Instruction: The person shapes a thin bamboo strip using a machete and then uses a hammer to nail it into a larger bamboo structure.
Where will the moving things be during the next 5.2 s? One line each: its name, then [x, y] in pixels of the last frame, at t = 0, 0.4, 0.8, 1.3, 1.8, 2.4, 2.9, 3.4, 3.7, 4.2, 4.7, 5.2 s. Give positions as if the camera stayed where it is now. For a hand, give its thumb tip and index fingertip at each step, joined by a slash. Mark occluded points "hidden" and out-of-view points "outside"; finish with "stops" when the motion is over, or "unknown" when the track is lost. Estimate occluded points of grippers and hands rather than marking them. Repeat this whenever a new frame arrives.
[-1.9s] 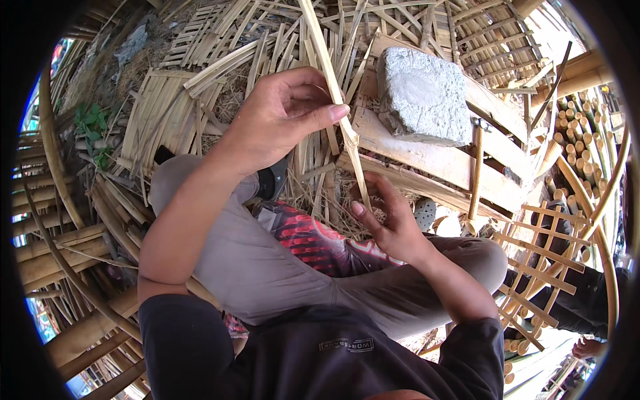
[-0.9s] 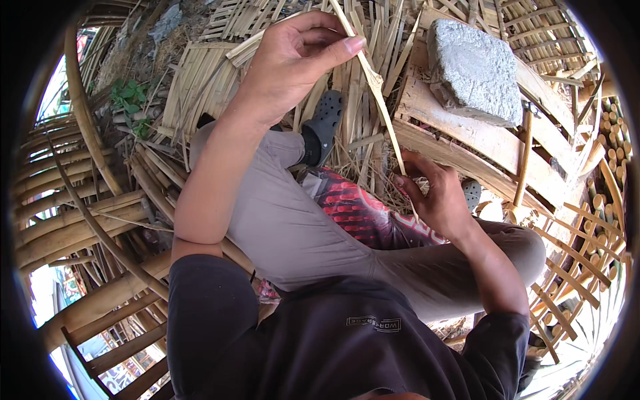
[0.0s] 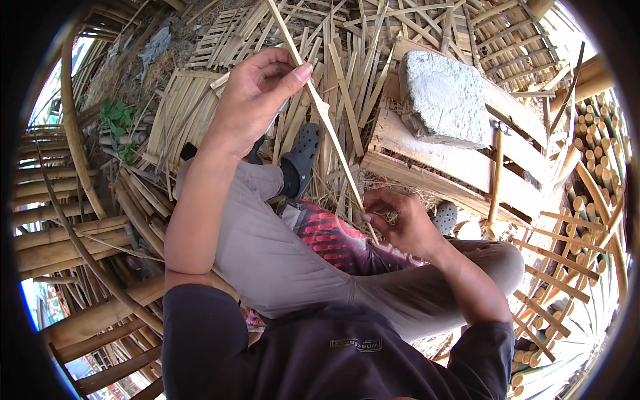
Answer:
thin bamboo strip with a knobby node: [309, 85] [288, 73] [264, 73] [273, 82] [146, 74] [226, 109] hidden hidden hidden hidden hidden hidden
wide flat bamboo strip: [346, 100] [346, 100] [346, 100] [346, 100] [346, 100] [339, 90] [320, 90] [292, 67] [341, 41] [368, 20] [392, 2] [426, 22]
hammer with a wooden handle: [497, 170] [497, 170] [497, 170] [497, 170] [497, 170] [497, 170] [497, 170] [497, 170] [497, 170] [499, 166] [496, 161] [511, 153]
left hand: [306, 70]/[308, 65] [281, 55]/[283, 48] [259, 62]/[264, 50] [271, 70]/[273, 59] [122, 72]/[125, 61] [227, 115]/[230, 111] [267, 119]/[265, 113] outside unknown
right hand: [366, 220]/[366, 197] [361, 216]/[362, 195] [354, 227]/[354, 207] [356, 230]/[355, 211] [328, 133]/[332, 127] [351, 142]/[360, 136] [319, 134]/[320, 133] [353, 202]/[345, 194] [396, 196]/[399, 171] [491, 192]/[500, 179] [494, 182]/[502, 177] [512, 171]/[515, 168]

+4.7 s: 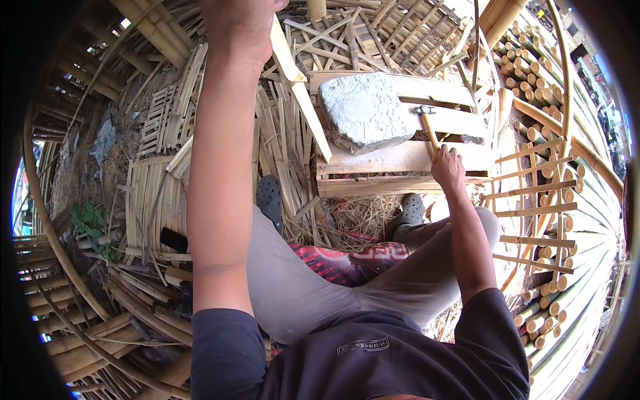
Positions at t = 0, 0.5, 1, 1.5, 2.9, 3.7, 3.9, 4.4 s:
wide flat bamboo strip: [287, 62] [315, 70] [305, 66] [315, 67] [326, 63] [340, 63] [345, 61] [320, 55]
hammer with a wooden handle: [433, 140] [445, 127] [442, 88] [388, 141] [453, 102] [409, 134] [444, 90] [389, 110]
right hand: [438, 158]/[444, 151] [451, 142]/[454, 137] [455, 114]/[453, 115] [414, 162]/[415, 155] [448, 146]/[450, 147] [426, 160]/[426, 159] [433, 137]/[440, 138] [407, 138]/[409, 127]

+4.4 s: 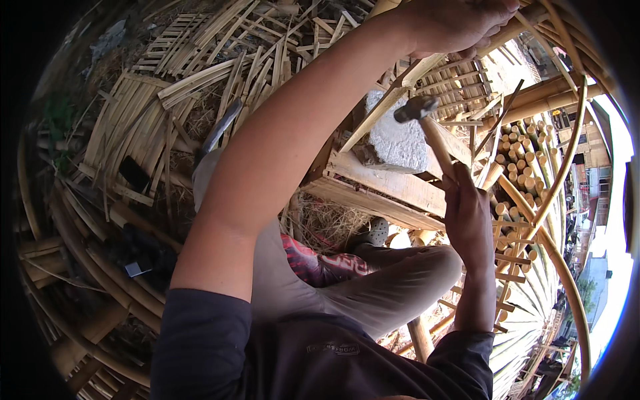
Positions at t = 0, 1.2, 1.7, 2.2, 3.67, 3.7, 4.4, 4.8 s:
wide flat bamboo strip: [414, 74] [413, 66] [411, 63] [412, 67] [301, 147] [303, 147] [327, 153] [347, 152]
hammer with a wooden handle: [439, 150] [419, 173] [407, 169] [410, 182] [416, 192] [417, 192] [418, 196] [426, 191]
left hand: outside/[532, 42] outside/[511, 26] outside/[491, 12] outside/[476, 18] [328, 44]/[340, 50] [329, 45]/[341, 51] [358, 60]/[366, 67] [378, 70]/[384, 79]
right hand: [448, 181]/[451, 172] [427, 197]/[430, 194] [418, 190]/[422, 185] [422, 200]/[426, 198] [412, 192]/[422, 185] [411, 193]/[421, 186] [409, 193]/[421, 189] [424, 179]/[432, 173]

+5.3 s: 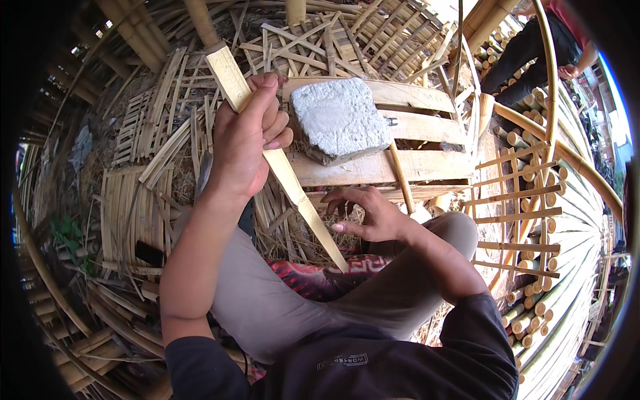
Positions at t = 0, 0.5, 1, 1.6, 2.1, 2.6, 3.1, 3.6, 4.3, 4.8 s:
wide flat bamboo strip: [282, 170] [299, 169] [349, 154] [341, 151] [312, 170] [309, 126] [304, 162] [335, 182] [328, 175] [333, 179]
left hand: [270, 80]/[286, 84] [287, 75]/[304, 78] [86, 133]/[90, 133] [316, 202]/[287, 162] [316, 192]/[317, 191] [297, 149]/[305, 151] [301, 174]/[310, 178] [331, 196]/[338, 195] [324, 188]/[334, 182] [328, 192]/[336, 192]
right hand: [334, 228]/[330, 202] [339, 238]/[336, 233] [356, 218]/[355, 213] [351, 194]/[350, 187] [322, 221]/[323, 211] [392, 146]/[388, 134] [358, 170]/[361, 154] [387, 152]/[365, 121] [338, 182]/[341, 184] [336, 189]/[343, 194]

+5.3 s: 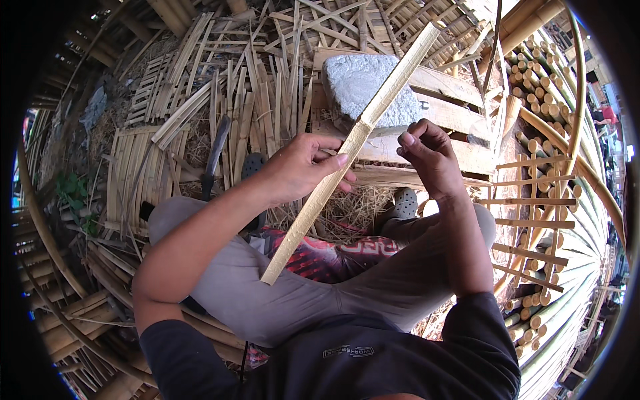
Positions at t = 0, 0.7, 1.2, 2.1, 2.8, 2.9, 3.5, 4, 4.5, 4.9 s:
wide flat bamboo strip: [350, 148] [351, 171] [354, 177] [350, 180] [350, 180] [349, 179] [345, 179] [337, 158] [326, 134] [348, 41]
left hand: [349, 156]/[354, 159] [351, 175]/[356, 182] [351, 187]/[357, 191] [348, 187]/[353, 193] [348, 191]/[352, 195] [348, 191]/[352, 194] [345, 189]/[350, 193] [333, 171]/[340, 177] [321, 143]/[331, 147] [323, 54]/[317, 54]
right hand: [404, 134]/[413, 143] [394, 146]/[398, 130] [378, 162]/[384, 152] [376, 157]/[386, 149] [375, 159]/[383, 152] [375, 158]/[384, 151] [411, 128]/[418, 126] [431, 120]/[441, 111] [410, 128]/[429, 103] [417, 116]/[432, 97]

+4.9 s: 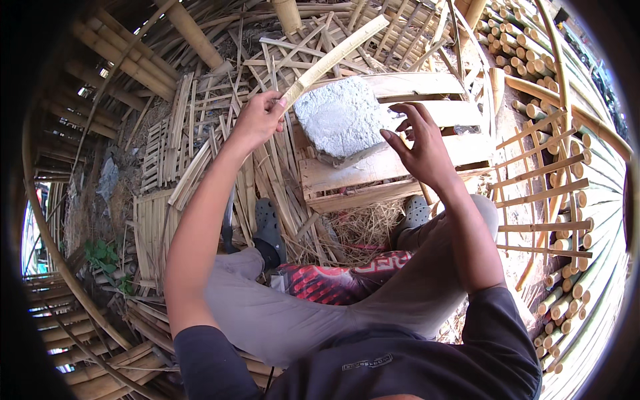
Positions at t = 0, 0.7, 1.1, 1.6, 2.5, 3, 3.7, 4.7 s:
wide flat bamboo strip: [305, 80] [333, 110] [330, 112] [326, 115] [333, 113] [341, 115] [304, 111] [320, 103]
left hand: [286, 101]/[283, 100] [328, 118]/[323, 105] [315, 120]/[311, 104] [245, 160]/[241, 150] [254, 152]/[247, 128] [266, 157]/[260, 147] [232, 159]/[226, 147] [241, 154]/[234, 142]
right hand: [383, 134]/[393, 108] [380, 145]/[388, 123] [376, 154]/[380, 131] [380, 170]/[379, 147] [386, 108]/[393, 107] [399, 99]/[403, 101] [453, 78]/[468, 68] [412, 79]/[421, 72]

